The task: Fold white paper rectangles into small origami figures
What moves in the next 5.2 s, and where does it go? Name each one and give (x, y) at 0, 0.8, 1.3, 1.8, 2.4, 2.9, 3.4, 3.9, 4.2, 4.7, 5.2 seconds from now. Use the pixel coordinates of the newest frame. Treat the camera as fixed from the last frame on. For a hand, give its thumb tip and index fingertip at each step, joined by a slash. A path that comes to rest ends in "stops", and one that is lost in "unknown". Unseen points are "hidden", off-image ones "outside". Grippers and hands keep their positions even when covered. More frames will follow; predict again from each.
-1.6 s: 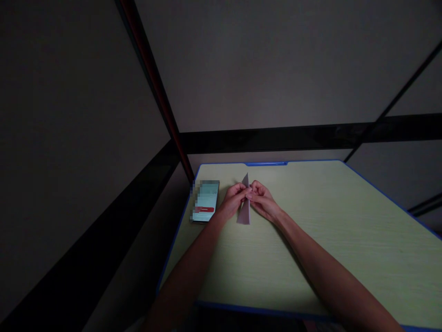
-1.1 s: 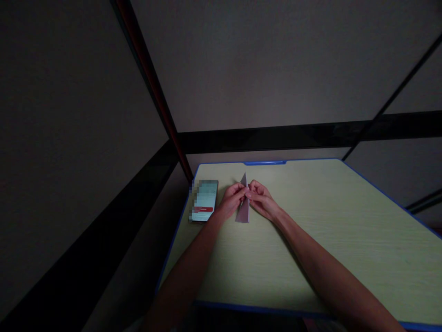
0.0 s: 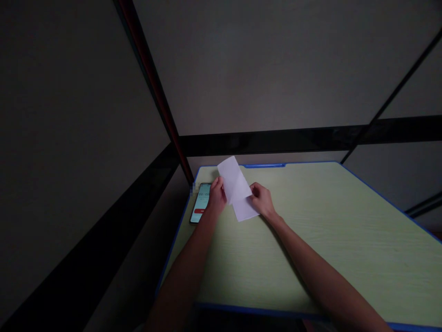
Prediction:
white paper rectangle with creases: (234, 179) (251, 192) (276, 214) (269, 226) (264, 222) (266, 224) (268, 236) (269, 237) (266, 223) (257, 212) (261, 214)
white paper rectangle: (245, 208) (228, 186) (235, 199) stops
left hand: (225, 175)/(225, 180) (242, 184)/(241, 188) (267, 205)/(262, 208) (267, 210)/(265, 204) (263, 213)/(261, 215) (265, 215)/(258, 221) (271, 221)/(268, 224) (272, 223)/(268, 224) (264, 215)/(261, 215) (251, 206)/(248, 209) (255, 208)/(251, 211)
right hand: (250, 195)/(249, 194) (258, 202)/(254, 184) (295, 236)/(278, 218) (279, 227)/(281, 224) (272, 202)/(278, 208) (278, 207)/(280, 210) (273, 215)/(271, 213) (271, 218)/(269, 214) (274, 210)/(268, 206) (267, 229)/(263, 218) (268, 231)/(266, 225)

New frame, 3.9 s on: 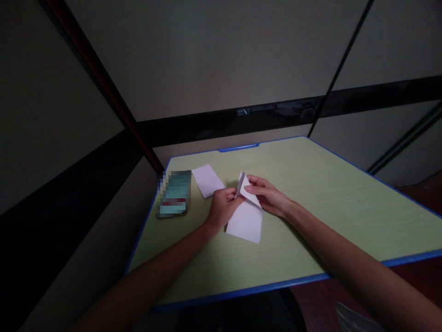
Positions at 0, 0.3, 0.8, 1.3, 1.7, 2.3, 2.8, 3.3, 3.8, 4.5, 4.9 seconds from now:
white paper rectangle with creases: (246, 212) (241, 197) (231, 187) (234, 189) (232, 189) (244, 182) (247, 185) stops
left hand: (248, 196)/(245, 199) (239, 189)/(236, 191) (224, 183)/(222, 188) (228, 184)/(225, 189) (227, 183)/(225, 186) (244, 191)/(243, 186) (234, 186)/(240, 185) (239, 186)/(240, 193) (236, 187)/(235, 195) stops
right hand: (245, 189)/(244, 186) (248, 180)/(242, 178) (242, 203)/(237, 191) (243, 205)/(239, 197) (243, 216)/(237, 206) (248, 183)/(248, 181) (249, 180)/(254, 184) stops

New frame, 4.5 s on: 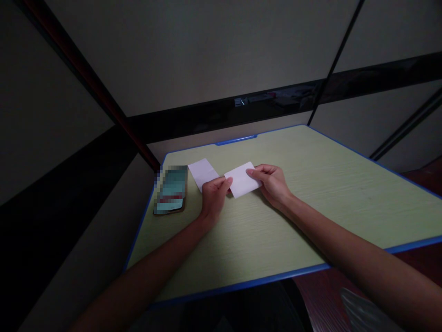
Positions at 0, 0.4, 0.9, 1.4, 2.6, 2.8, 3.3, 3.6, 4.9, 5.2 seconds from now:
white paper rectangle with creases: (242, 180) (243, 179) (245, 190) (243, 184) (241, 181) (242, 180) (237, 176) (236, 175) stops
left hand: (232, 179)/(232, 187) (232, 180)/(233, 188) (243, 187)/(242, 194) (238, 182)/(235, 193) (239, 178)/(240, 188) (240, 178)/(241, 186) (235, 175)/(240, 180) (233, 173)/(237, 178) (231, 173)/(236, 174) (230, 173)/(234, 175)
right hand: (247, 171)/(252, 174) (247, 171)/(253, 175) (242, 180)/(248, 182) (241, 180)/(248, 170) (239, 177)/(245, 174) (238, 177)/(246, 174) (240, 174)/(249, 167) (243, 170)/(254, 166) (244, 171)/(240, 159) (243, 169)/(244, 157)

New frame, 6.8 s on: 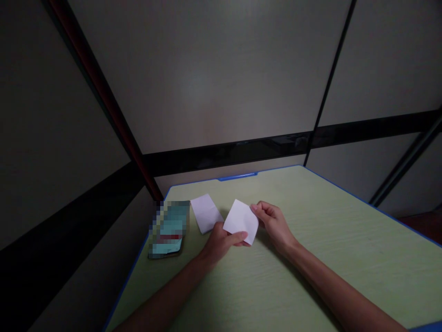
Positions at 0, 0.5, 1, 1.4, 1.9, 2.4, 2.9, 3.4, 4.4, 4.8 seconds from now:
white paper rectangle with creases: (241, 222) (245, 242) (248, 253) (251, 256) (263, 247) (239, 236) (235, 236) (230, 229) (235, 226) (239, 222)
left hand: (248, 233)/(248, 230) (242, 225)/(242, 232) (244, 228)/(239, 242) (240, 231)/(235, 243) (239, 232)/(241, 244) (234, 216)/(233, 228) (230, 215)/(225, 230) (221, 211)/(217, 227) (230, 214)/(226, 227) (238, 222)/(237, 217)
right hand: (251, 205)/(259, 217) (243, 217)/(252, 227) (239, 223)/(250, 233) (241, 226)/(247, 233) (253, 219)/(260, 225) (241, 214)/(246, 225) (238, 221)/(244, 229) (240, 219)/(244, 226) (242, 214)/(252, 227) (245, 211)/(247, 210)

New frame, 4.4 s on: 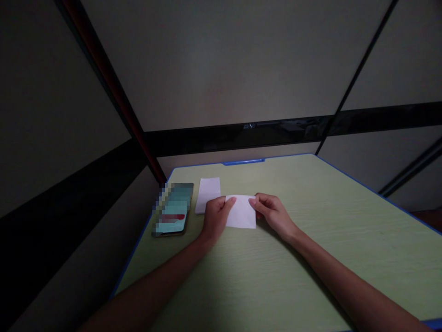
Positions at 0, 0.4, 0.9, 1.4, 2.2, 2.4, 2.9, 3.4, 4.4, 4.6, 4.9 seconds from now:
white paper rectangle with creases: (240, 211) (245, 207) (239, 201) (238, 202) (242, 203) (240, 204) (239, 202) (242, 205) (242, 211) (244, 216) (250, 206)
left hand: (236, 199)/(231, 212) (244, 207)/(242, 202) (239, 203)/(236, 198) (240, 205)/(239, 202) (246, 206)/(245, 210) (237, 200)/(238, 209) (229, 194)/(231, 206) (231, 196)/(232, 207) (234, 198)/(232, 210) (238, 200)/(234, 214) (233, 194)/(232, 212)
right hand: (249, 199)/(258, 214) (253, 197)/(254, 196) (246, 215)/(244, 206) (247, 215)/(245, 211) (249, 207)/(249, 209) (250, 203)/(250, 203) (251, 202)/(251, 200) (254, 197)/(255, 208) (254, 206)/(249, 188) (249, 208)/(245, 199) (251, 201)/(255, 205)

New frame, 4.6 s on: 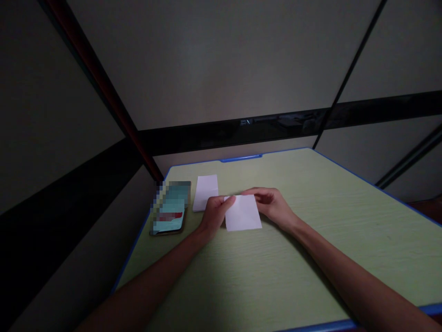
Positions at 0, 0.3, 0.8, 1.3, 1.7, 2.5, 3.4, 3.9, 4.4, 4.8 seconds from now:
white paper rectangle with creases: (242, 212) (248, 202) (245, 206) (246, 214) (242, 208) (238, 205) (247, 221) (250, 222) (243, 216) (242, 215)
left hand: (236, 196)/(232, 211) (231, 190)/(230, 209) (243, 203)/(243, 207) (241, 203)/(241, 208) (235, 198)/(230, 207) (230, 194)/(223, 206) (235, 200)/(232, 207) (230, 203)/(234, 202) (228, 192)/(234, 190) (242, 202)/(236, 186)
right hand: (247, 204)/(243, 195) (249, 197)/(253, 201) (250, 192)/(254, 207) (248, 198)/(247, 198) (246, 202)/(249, 201) (242, 211)/(243, 205) (250, 197)/(246, 199) (253, 199)/(249, 200) (254, 195)/(249, 200) (254, 195)/(246, 198)

